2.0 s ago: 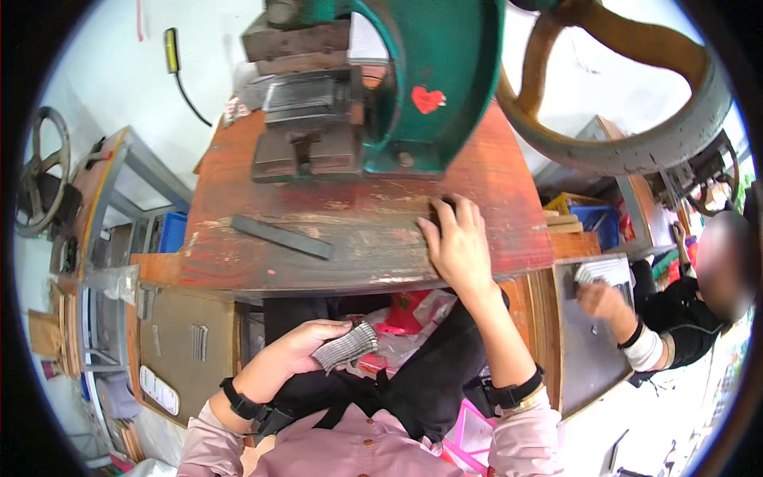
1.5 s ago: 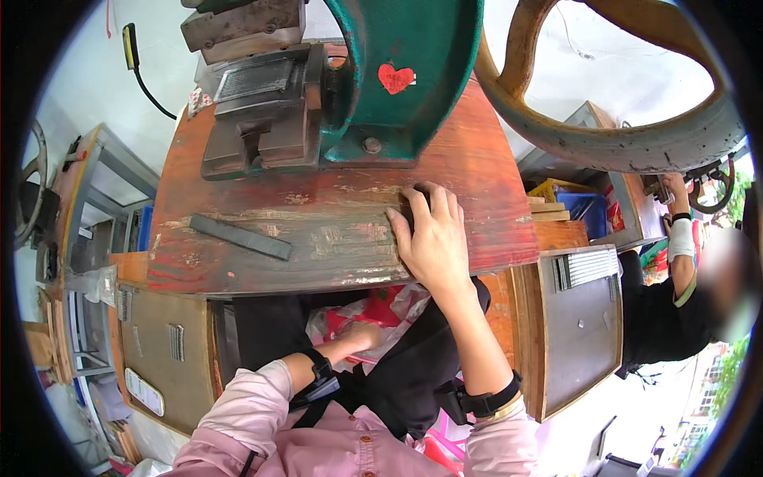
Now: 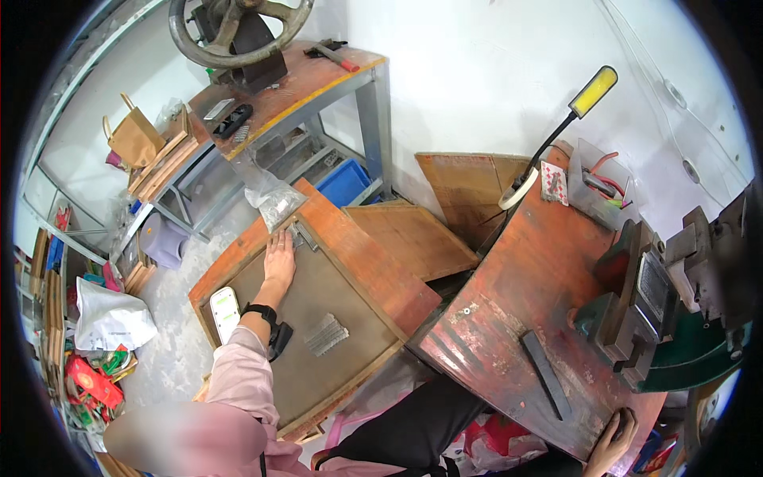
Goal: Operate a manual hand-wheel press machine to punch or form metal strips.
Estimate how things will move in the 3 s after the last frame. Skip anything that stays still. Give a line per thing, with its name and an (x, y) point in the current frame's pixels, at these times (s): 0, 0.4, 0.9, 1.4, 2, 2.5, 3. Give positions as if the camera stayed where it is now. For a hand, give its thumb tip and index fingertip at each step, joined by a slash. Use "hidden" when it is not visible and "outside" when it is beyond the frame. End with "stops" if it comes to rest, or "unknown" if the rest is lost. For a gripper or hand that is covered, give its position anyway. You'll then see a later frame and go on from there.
bundle of linked metal strips: (290, 233) (305, 265) (316, 291) (587, 429) (588, 420) (652, 286) (638, 272)
left hand: (292, 252)/(287, 229) (304, 282)/(298, 257) (318, 294)/(306, 263) (562, 431)/(615, 409) (563, 426)/(607, 396) (638, 285)/(655, 206) (536, 336)/(548, 304)
right hand: (621, 413)/(625, 410) (620, 418)/(625, 413) (615, 417)/(620, 412) (581, 438)/(625, 410) (579, 433)/(611, 409) (646, 310)/(679, 292) (651, 293)/(676, 280)

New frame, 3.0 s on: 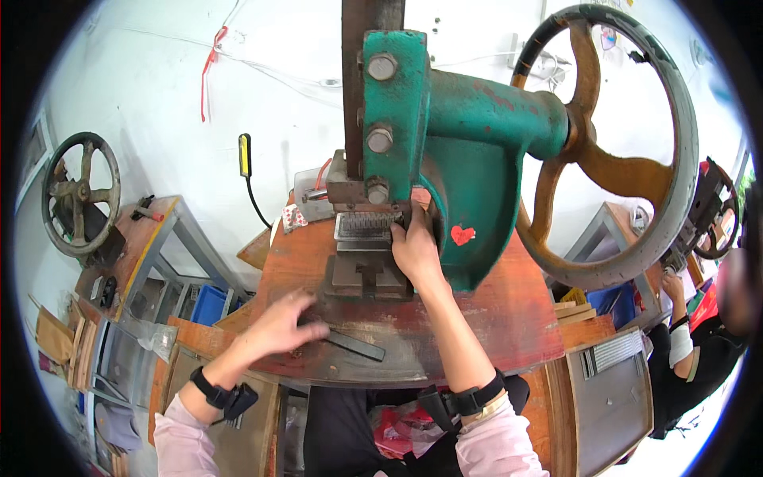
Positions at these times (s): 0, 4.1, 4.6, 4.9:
dark flat bar: (342, 340) (347, 315) (335, 336) (335, 336)
left hand: (319, 319)/(312, 294) (322, 317)/(316, 294) (351, 230)/(335, 209) (371, 228)/(350, 205)

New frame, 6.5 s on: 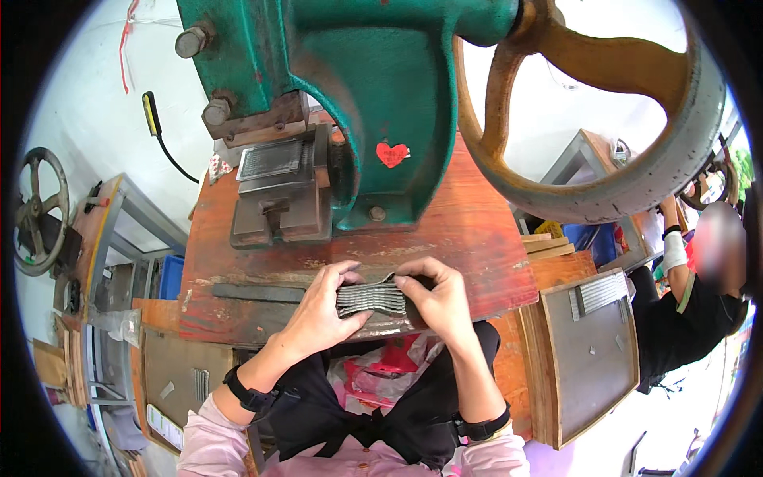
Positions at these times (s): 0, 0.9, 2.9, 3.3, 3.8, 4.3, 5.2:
small bunch of metal strips: hidden hidden hidden hidden hidden (155, 335) (201, 375)
left hand: (368, 311)/(353, 267) (359, 335)/(366, 299) (405, 375)/(404, 380) (428, 384)/(421, 384) (385, 385)/(384, 373) (166, 352)/(159, 340) (206, 378)/(196, 374)
right hand: (403, 278)/(403, 271) (393, 319)/(391, 275) (415, 278)/(415, 258) (418, 278)/(419, 255) (437, 276)/(436, 255) (466, 255)/(463, 241) (472, 253)/(471, 250)

